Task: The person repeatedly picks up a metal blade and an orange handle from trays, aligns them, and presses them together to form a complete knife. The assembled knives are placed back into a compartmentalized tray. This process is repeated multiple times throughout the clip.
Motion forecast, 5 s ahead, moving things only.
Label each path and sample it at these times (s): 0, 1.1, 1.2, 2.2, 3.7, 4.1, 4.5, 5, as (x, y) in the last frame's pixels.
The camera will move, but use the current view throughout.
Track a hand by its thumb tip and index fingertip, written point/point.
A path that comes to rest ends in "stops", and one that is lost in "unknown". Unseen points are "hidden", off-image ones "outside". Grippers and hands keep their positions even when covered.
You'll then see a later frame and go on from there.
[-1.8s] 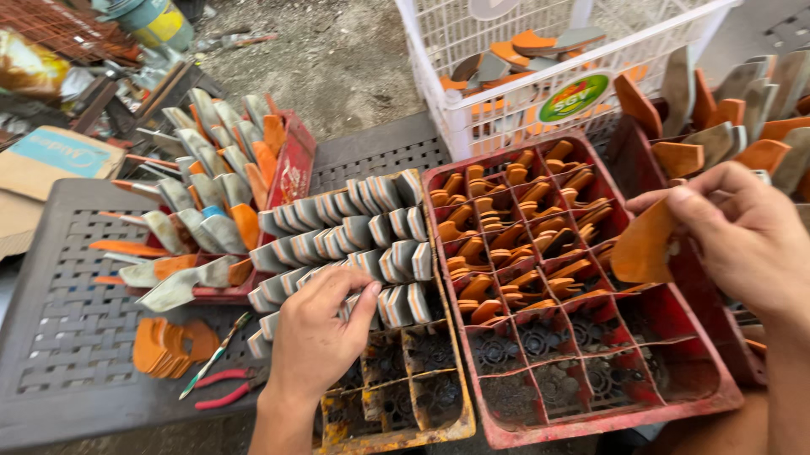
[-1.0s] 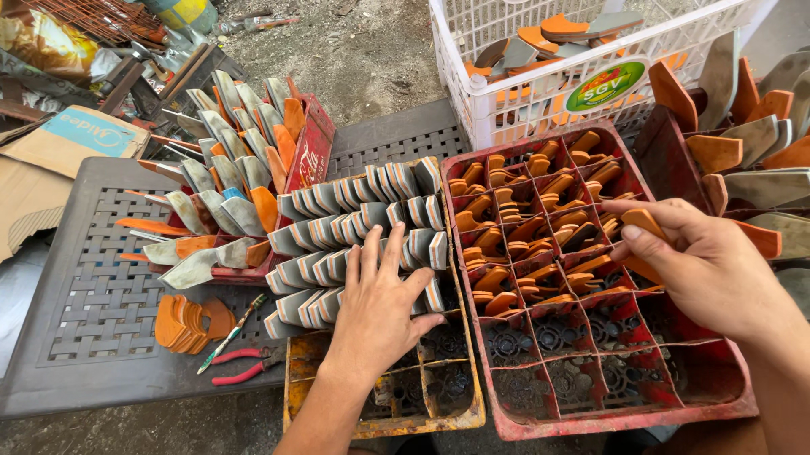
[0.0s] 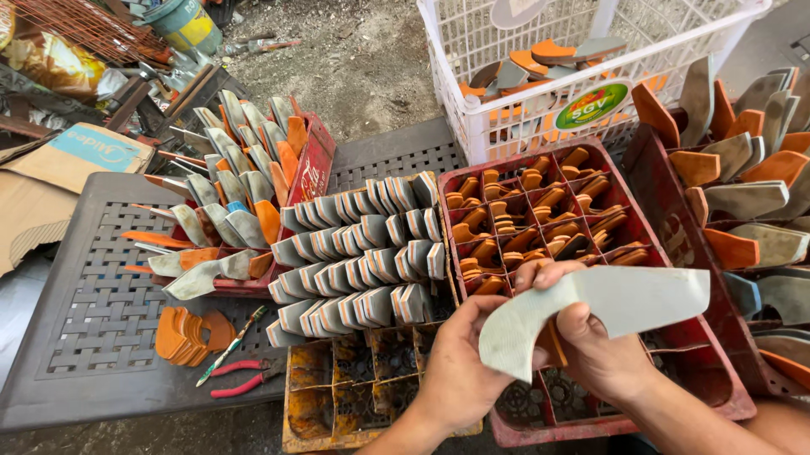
curved orange handle piece: (552, 341) (482, 284) (520, 311) (530, 325) (521, 327) (520, 331) (538, 336) (543, 320)
gray layered knife blade: (592, 298) (634, 263) (617, 286) (585, 305) (550, 308) (552, 312) (575, 284) (575, 262)
left hand: (539, 361)/(516, 314) (472, 296)/(471, 279) (503, 324)/(501, 301) (541, 349)/(517, 315) (533, 346)/(536, 317) (532, 347)/(536, 327) (524, 337)/(536, 318) (542, 350)/(539, 329)
right hand: (581, 313)/(539, 290) (603, 290)/(575, 246) (574, 308)/(563, 258) (541, 333)/(534, 294) (530, 332)/(517, 298) (527, 327)/(518, 304) (553, 313)/(539, 286) (564, 289)/(537, 278)

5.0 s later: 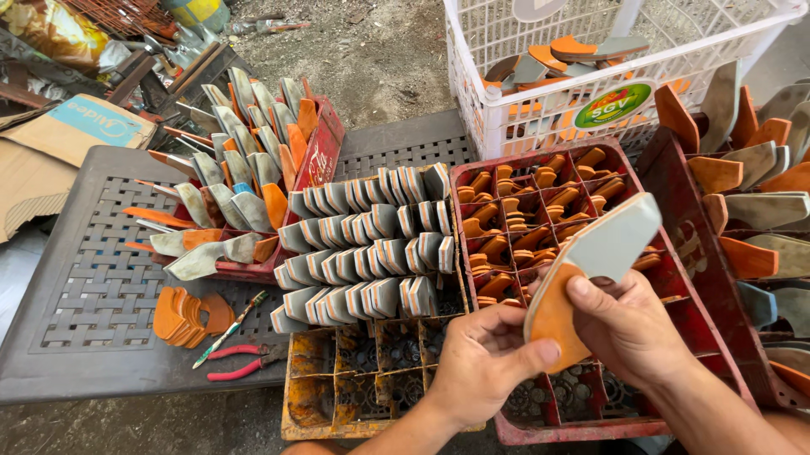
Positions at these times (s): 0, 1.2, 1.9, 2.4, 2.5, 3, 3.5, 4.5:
curved orange handle piece: (556, 316) (523, 300) (540, 309) (526, 298) (529, 307) (544, 329) (511, 318) (526, 336)
gray layered knife blade: (591, 259) (515, 263) (530, 259) (550, 260) (546, 249) (571, 270) (511, 278) (533, 298)
left hand: (555, 346)/(551, 325) (511, 320)/(537, 297) (542, 356)/(534, 300) (529, 310)/(540, 299) (527, 316)/(537, 299) (537, 326)/(549, 316) (517, 306)/(520, 286) (539, 321)/(557, 309)
right hand: (578, 285)/(549, 274) (532, 366)/(516, 295) (559, 327)/(557, 295) (540, 303)/(554, 298) (547, 301)/(567, 293) (541, 288)/(527, 280) (566, 297)/(566, 265) (677, 286)/(647, 287)

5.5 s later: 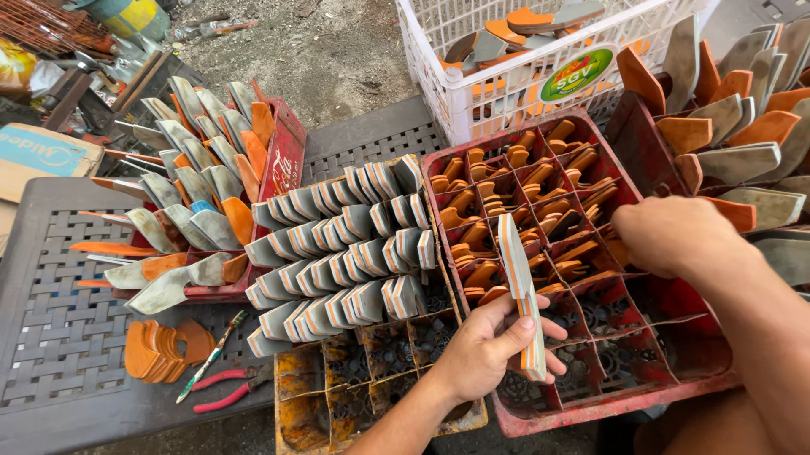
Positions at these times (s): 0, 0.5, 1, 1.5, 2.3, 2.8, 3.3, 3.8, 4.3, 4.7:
gray layered knife blade: (520, 291) (507, 279) (501, 279) (500, 275) (502, 266) (504, 266) (504, 268) (500, 262) (491, 264) (493, 266)
curved orange handle piece: (618, 250) (584, 263) (593, 269) (544, 269) (537, 311) (537, 312) (537, 314) (533, 313) (524, 307) (524, 309)
left hand: (529, 313)/(546, 301) (520, 304)/(536, 279) (516, 303)/(526, 286) (516, 299)/(523, 283) (519, 300)/(523, 279) (521, 302)/(524, 281) (523, 307)/(525, 285) (520, 305)/(524, 277) (521, 308)/(517, 274) (523, 312)/(515, 282)
right hand: (639, 241)/(641, 238) (636, 306)/(600, 261) (588, 253)/(563, 234) (537, 279)/(539, 252) (530, 294)/(526, 274) (527, 291)/(526, 274) (532, 296)/(529, 274) (528, 294)/(528, 276) (530, 372)/(501, 254) (527, 379)/(504, 257)

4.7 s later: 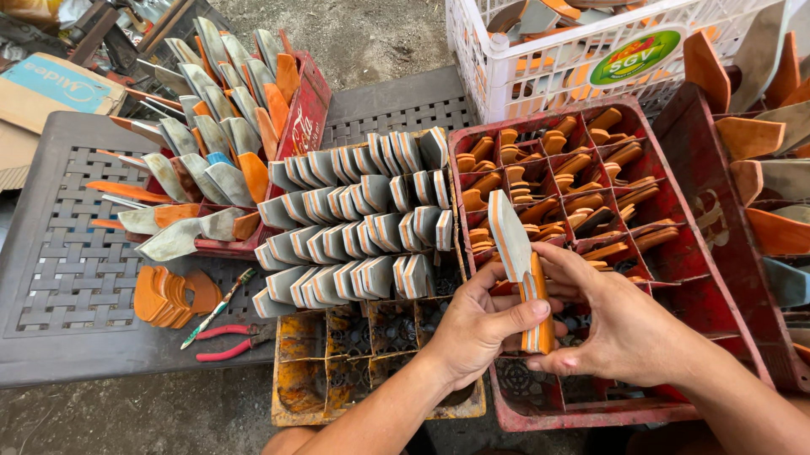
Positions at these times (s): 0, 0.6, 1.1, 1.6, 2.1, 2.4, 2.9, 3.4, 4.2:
curved orange handle piece: (525, 318) (533, 327) hidden hidden hidden hidden hidden (580, 333) hidden
gray layered knife blade: (514, 253) (528, 264) (537, 248) (554, 261) (551, 246) (548, 249) (552, 251) (608, 273) (635, 160)
curved orange handle piece: (542, 301) (550, 312) (551, 302) (548, 328) (532, 310) (533, 314) (545, 314) (593, 338) (615, 232)
left hand: (540, 303)/(534, 272) (549, 314)/(550, 289) (551, 334)/(548, 296) (540, 347)/(563, 338) (567, 357)/(539, 319) (565, 357)/(539, 323) (549, 354)/(532, 295) (605, 359)/(565, 373) (577, 345)/(514, 350)
right hand: (537, 373)/(526, 245) (544, 294)/(539, 271) (563, 274)/(555, 254) (576, 292)/(575, 293) (557, 284)/(574, 285) (553, 287)/(575, 290) (586, 289)/(553, 245) (663, 227)/(594, 288) (620, 164)/(634, 211)

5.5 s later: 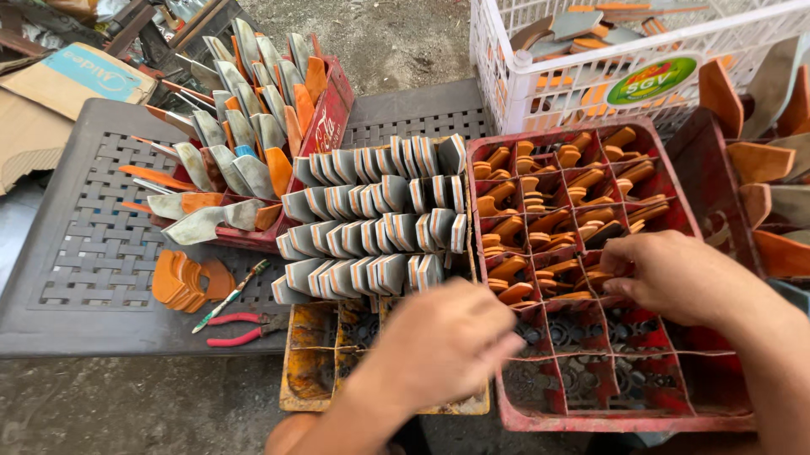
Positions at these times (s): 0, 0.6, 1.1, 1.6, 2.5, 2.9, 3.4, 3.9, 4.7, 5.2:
gray layered knife blade: (430, 272) (430, 272) (430, 272) (446, 281) (493, 309) (526, 268) (496, 262) (511, 260) (519, 265) (518, 265)
curved orange handle piece: hidden hidden (616, 272) (606, 278) (575, 295) (579, 284) (594, 266) (544, 307) (542, 313) (541, 313)
left hand: (514, 351)/(493, 336) (431, 310)/(428, 280) (438, 301)/(439, 267) (460, 316)/(458, 263) (506, 333)/(479, 247) (532, 309)/(543, 289) (510, 293)/(525, 282) (520, 300)/(531, 280) (529, 309)/(536, 275) (530, 309)/(538, 281)
right hand: (608, 290)/(614, 272) (617, 285)/(604, 263) (641, 279)/(642, 263) (617, 278)/(620, 267) (544, 339)/(527, 259) (532, 291)/(523, 280) (587, 274)/(588, 215) (540, 296)/(537, 271) stops

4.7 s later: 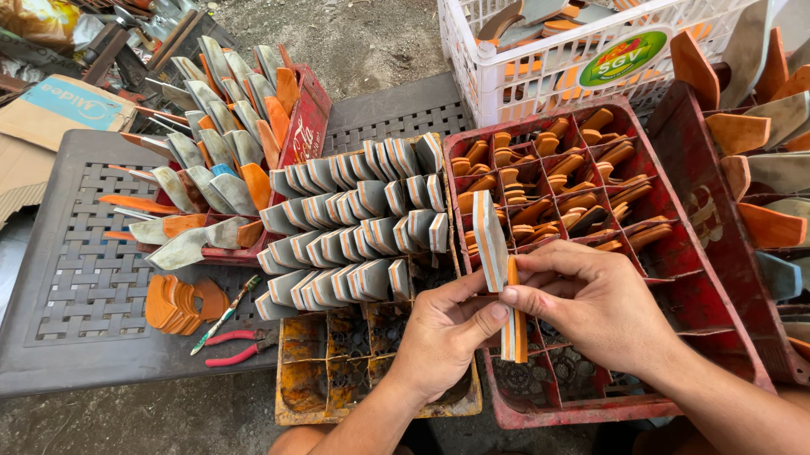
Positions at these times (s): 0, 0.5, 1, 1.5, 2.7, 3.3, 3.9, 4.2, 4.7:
gray layered knife blade: (496, 262) (495, 261) (501, 250) (466, 255) (485, 249) (532, 221) (534, 233) (552, 240) (559, 231)
curved orange handle piece: (518, 310) (517, 311) (521, 308) (504, 301) (514, 313) (520, 294) (523, 301) stops
left hand: (503, 307)/(511, 271) (504, 307)/(512, 277) (513, 306)/(518, 272) (507, 316)/(509, 266) (493, 304)/(525, 298) (525, 349)/(509, 293) (525, 350)/(500, 271) (512, 341)/(500, 276) (521, 342)/(483, 308)
right hand: (514, 292)/(512, 271) (513, 294)/(508, 268) (514, 286)/(513, 265) (512, 367)/(497, 245) (518, 292)/(509, 277) (552, 275)/(556, 258) (571, 290)/(572, 276) (573, 296)/(557, 261) (553, 277)/(537, 235)

